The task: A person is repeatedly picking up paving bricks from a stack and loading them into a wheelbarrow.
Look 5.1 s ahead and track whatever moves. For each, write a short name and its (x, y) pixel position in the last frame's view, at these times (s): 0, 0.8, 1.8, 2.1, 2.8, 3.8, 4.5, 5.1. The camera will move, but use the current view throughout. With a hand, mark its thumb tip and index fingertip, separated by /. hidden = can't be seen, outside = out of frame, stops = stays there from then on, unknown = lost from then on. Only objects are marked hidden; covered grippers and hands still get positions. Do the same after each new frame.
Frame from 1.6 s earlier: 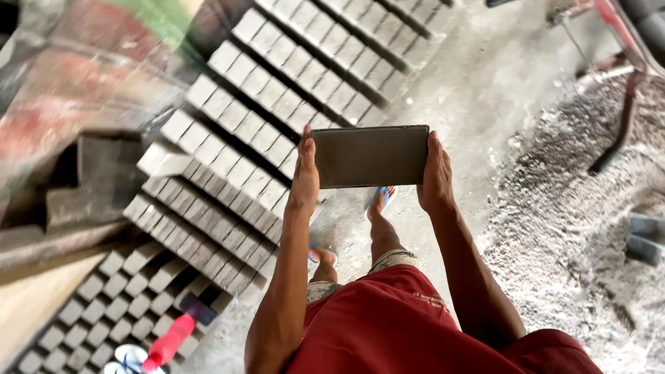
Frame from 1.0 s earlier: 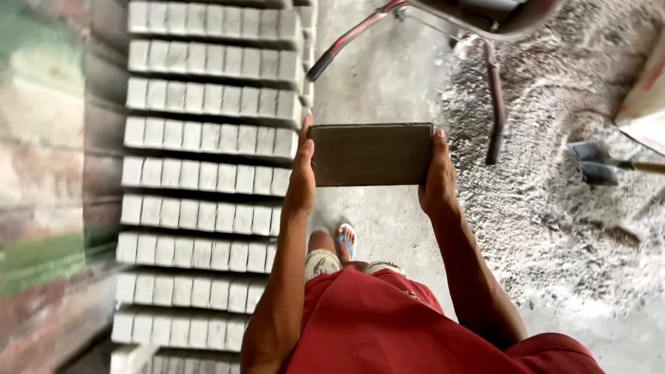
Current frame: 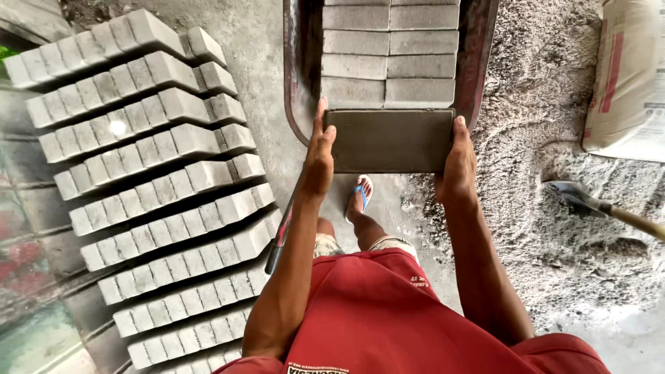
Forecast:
gray paving brick: (389, 140) (390, 16) outside (386, 2) outside outside outside outside
left hand: (331, 128)/(323, 98) (356, 16)/(343, 22) (387, 15)/outside (372, 45)/(381, 12) (380, 31)/outside outside outside outside
right hand: (458, 115)/(453, 116) (429, 11)/(432, 22) (402, 15)/outside (393, 47)/(392, 12) (415, 6)/outside outside outside outside

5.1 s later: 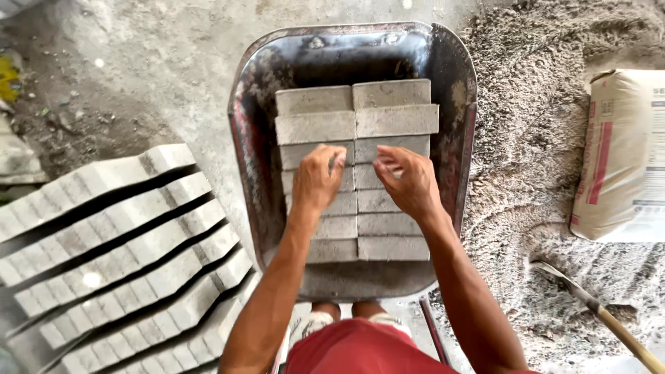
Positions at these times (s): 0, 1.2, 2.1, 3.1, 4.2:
left hand: (344, 153)/(343, 152) outside outside outside outside
right hand: (374, 163)/(376, 152) outside outside outside outside

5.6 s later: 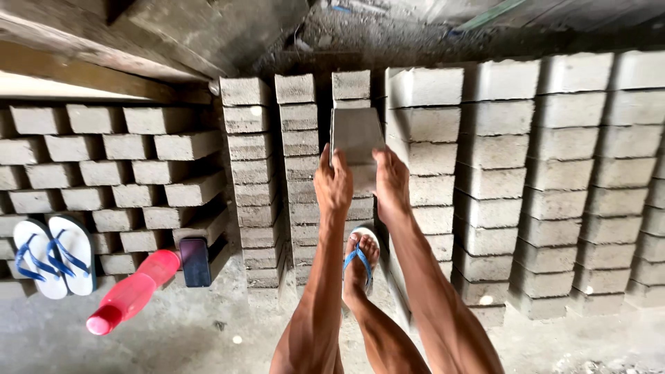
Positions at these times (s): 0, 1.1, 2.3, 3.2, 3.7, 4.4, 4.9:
gray paving brick: (357, 140) (459, 338) (433, 281) outside outside outside outside
left hand: (335, 154)/(331, 150) (442, 348)/(439, 313) (389, 271)/(383, 259) outside outside outside outside
right hand: (383, 155)/(382, 154) (495, 288)/(474, 280) (496, 273)/(479, 258) outside outside outside outside

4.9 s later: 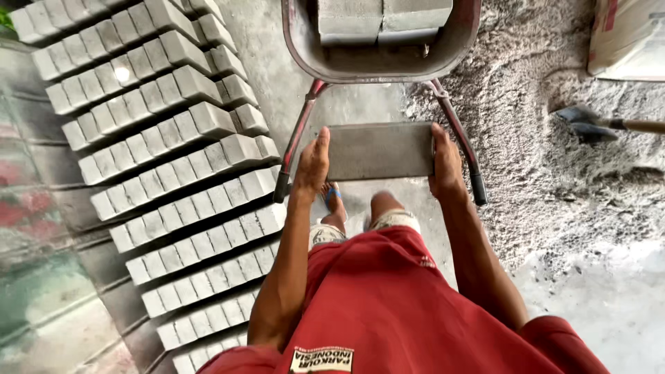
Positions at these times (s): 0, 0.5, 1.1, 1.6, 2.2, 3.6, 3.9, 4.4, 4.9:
gray paving brick: (379, 152) (385, 12) outside (371, 2) outside outside outside outside outside
left hand: (327, 128)/(335, 145) outside/(342, 29) outside outside/(332, 10) outside outside outside outside outside
right hand: (438, 127)/(430, 128) outside/(415, 6) (421, 11)/outside outside/(412, 24) outside outside outside outside outside

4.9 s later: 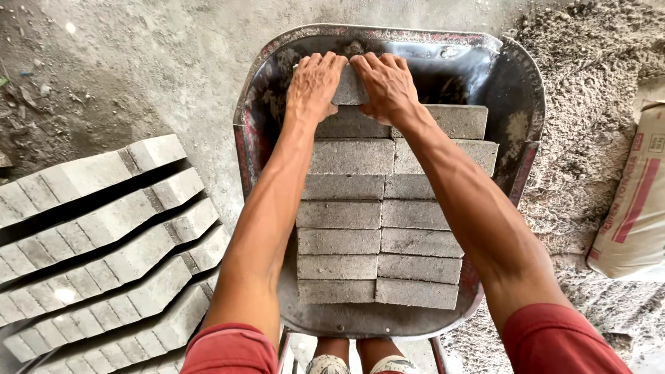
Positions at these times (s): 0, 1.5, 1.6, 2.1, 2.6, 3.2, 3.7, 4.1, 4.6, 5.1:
left hand: (335, 108)/(340, 64) (376, 295)/(363, 262) (372, 325)/(357, 295) outside outside outside outside outside outside outside
right hand: (361, 112)/(354, 62) (403, 305)/(411, 279) (397, 333)/(400, 310) outside outside outside outside outside outside outside

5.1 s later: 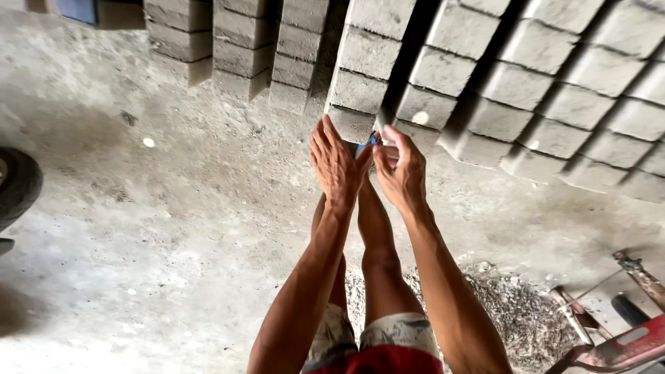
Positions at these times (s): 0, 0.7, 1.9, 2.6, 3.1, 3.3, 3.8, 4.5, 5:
gray paving brick: (351, 123) (357, 122) (380, 106) (397, 98) (410, 107) (466, 166) outside outside outside
left hand: (376, 148)/(325, 117) (380, 127)/(322, 93) (338, 138)/(361, 64) (329, 68)/(329, 53) (357, 78)/(343, 55) (410, 125)/(381, 87) outside outside outside
right hand: (378, 146)/(386, 127) (384, 142)/(389, 120) (398, 134)/(399, 74) (461, 93)/(469, 72) (486, 100)/(481, 71) (585, 169)/(568, 115) outside outside outside

